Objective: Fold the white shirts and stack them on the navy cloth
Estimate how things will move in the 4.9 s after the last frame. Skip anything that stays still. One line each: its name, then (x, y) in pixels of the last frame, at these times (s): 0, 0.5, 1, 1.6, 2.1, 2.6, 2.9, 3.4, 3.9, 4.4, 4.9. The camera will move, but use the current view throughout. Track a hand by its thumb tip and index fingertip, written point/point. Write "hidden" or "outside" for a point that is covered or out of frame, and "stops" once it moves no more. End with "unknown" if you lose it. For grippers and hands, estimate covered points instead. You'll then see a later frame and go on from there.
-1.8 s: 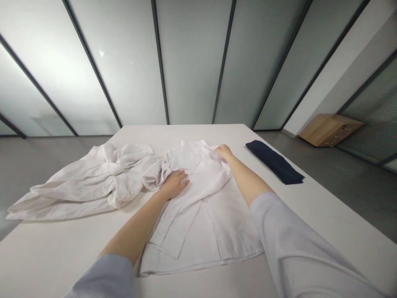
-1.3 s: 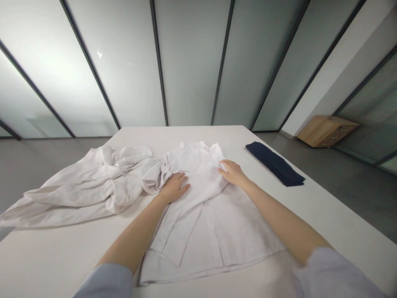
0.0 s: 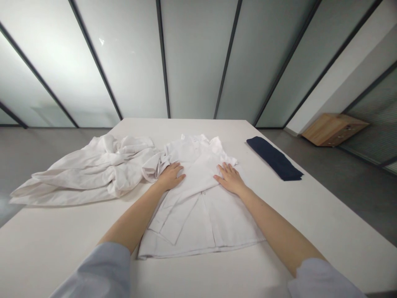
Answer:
left hand: (184, 175)/(183, 169) (186, 174)/(181, 177) (190, 177)/(190, 173) (192, 195)/(193, 197) (180, 194)/(188, 182) (177, 190)/(175, 185) (185, 184)/(186, 184) (164, 171)/(164, 164) (130, 144)/(131, 146) (180, 160)/(182, 159) (170, 171)/(175, 160)
right hand: (214, 177)/(217, 167) (219, 173)/(220, 168) (222, 172)/(222, 167) (229, 168)/(229, 162) (226, 170)/(228, 162) (220, 175)/(219, 177) (215, 179)/(213, 178) (215, 178)/(213, 177) (215, 178)/(213, 177) (217, 175)/(214, 175) (206, 173)/(205, 164)

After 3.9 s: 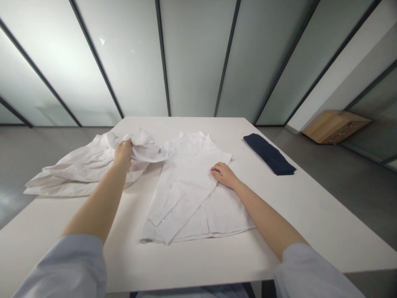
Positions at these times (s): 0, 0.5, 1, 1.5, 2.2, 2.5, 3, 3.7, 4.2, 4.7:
white collared shirt: (196, 178) (196, 179) (195, 179) (194, 180) (199, 179) (198, 180) (197, 180) (200, 196) (201, 203) (198, 207)
left hand: (130, 141)/(132, 143) (178, 155)/(180, 155) (169, 166)/(174, 156) (173, 165)/(171, 154) (172, 163)/(177, 154) (166, 158)/(170, 152) (157, 158)/(160, 150) (180, 176)/(178, 169) (178, 161)/(176, 161) (164, 147)/(164, 148)
right hand: (212, 172)/(210, 172) (213, 170)/(211, 170) (204, 169)/(203, 160) (226, 147)/(224, 147) (238, 190)/(227, 180) (235, 175)/(233, 177) (233, 179)/(233, 179) (223, 183)/(222, 178) (215, 163)/(213, 160) (226, 148)/(225, 150)

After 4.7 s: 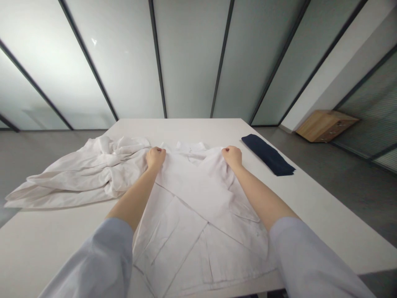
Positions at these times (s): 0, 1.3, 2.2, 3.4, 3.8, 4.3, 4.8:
white collared shirt: (198, 211) (198, 193) (197, 192) (199, 208) (199, 214) stops
left hand: (162, 150)/(161, 151) (158, 175)/(165, 162) (155, 169)/(160, 161) unknown
right hand: (225, 150)/(224, 152) (221, 170)/(221, 164) (221, 171)/(221, 164) (220, 179)/(222, 176) (213, 153)/(209, 152) (207, 154)/(206, 155) (213, 152)/(208, 151)

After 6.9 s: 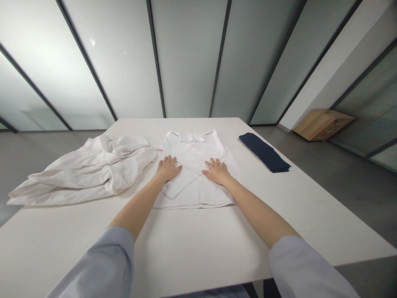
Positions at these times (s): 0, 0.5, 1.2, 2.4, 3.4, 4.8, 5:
left hand: (180, 167)/(174, 159) (167, 164)/(169, 159) (180, 170)/(179, 161) (163, 163)/(161, 152) (171, 172)/(174, 163) (183, 176)/(174, 169) (180, 172)/(172, 163)
right hand: (203, 171)/(205, 162) (205, 172)/(206, 164) (204, 172)/(206, 164) (205, 172)/(206, 164) (206, 172)/(208, 164) (215, 166)/(218, 168) (210, 170)/(214, 167)

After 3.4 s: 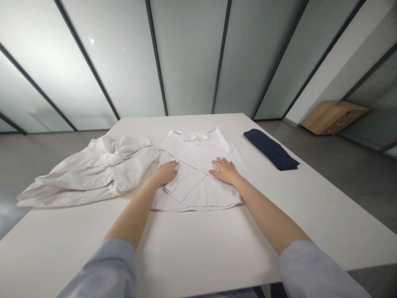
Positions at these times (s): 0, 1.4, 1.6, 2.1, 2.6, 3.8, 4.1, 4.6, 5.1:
white collared shirt: (196, 165) (198, 166) (197, 161) (199, 160) (198, 158) (200, 159) (202, 162) (207, 161) (202, 164)
left hand: (175, 171)/(178, 162) (187, 175)/(177, 168) (184, 172)/(175, 162) (200, 194)/(195, 179) (192, 184)/(196, 175) (153, 189)/(164, 183) (151, 192)/(160, 191) (158, 141)/(161, 141) (188, 171)/(182, 162)
right hand: (211, 171)/(212, 162) (220, 165)/(222, 166) (215, 169)/(218, 165) (206, 176)/(209, 176) (203, 192)/(202, 169) (252, 184)/(239, 177) (266, 182)/(254, 177) (257, 133)/(252, 134) (221, 164)/(223, 156)

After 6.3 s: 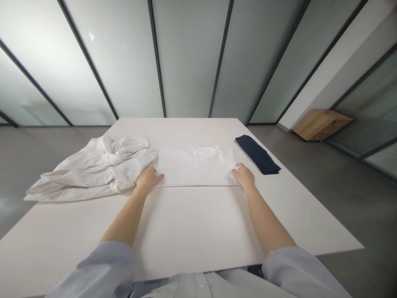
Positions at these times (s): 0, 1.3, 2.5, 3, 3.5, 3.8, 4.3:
white collared shirt: (195, 166) (195, 162) (191, 169) (196, 171) (192, 175) stops
left hand: (162, 175)/(155, 173) (158, 174)/(156, 179) (199, 192)/(198, 189) (181, 167)/(180, 159) (179, 168)/(171, 166) (179, 164)/(177, 162) (178, 162)/(180, 156)
right hand: (234, 171)/(236, 165) (234, 171)/(233, 166) (209, 168)/(210, 164) (211, 170)/(215, 166) (210, 165)/(212, 164) (211, 164)/(212, 159) (214, 165)/(209, 159)

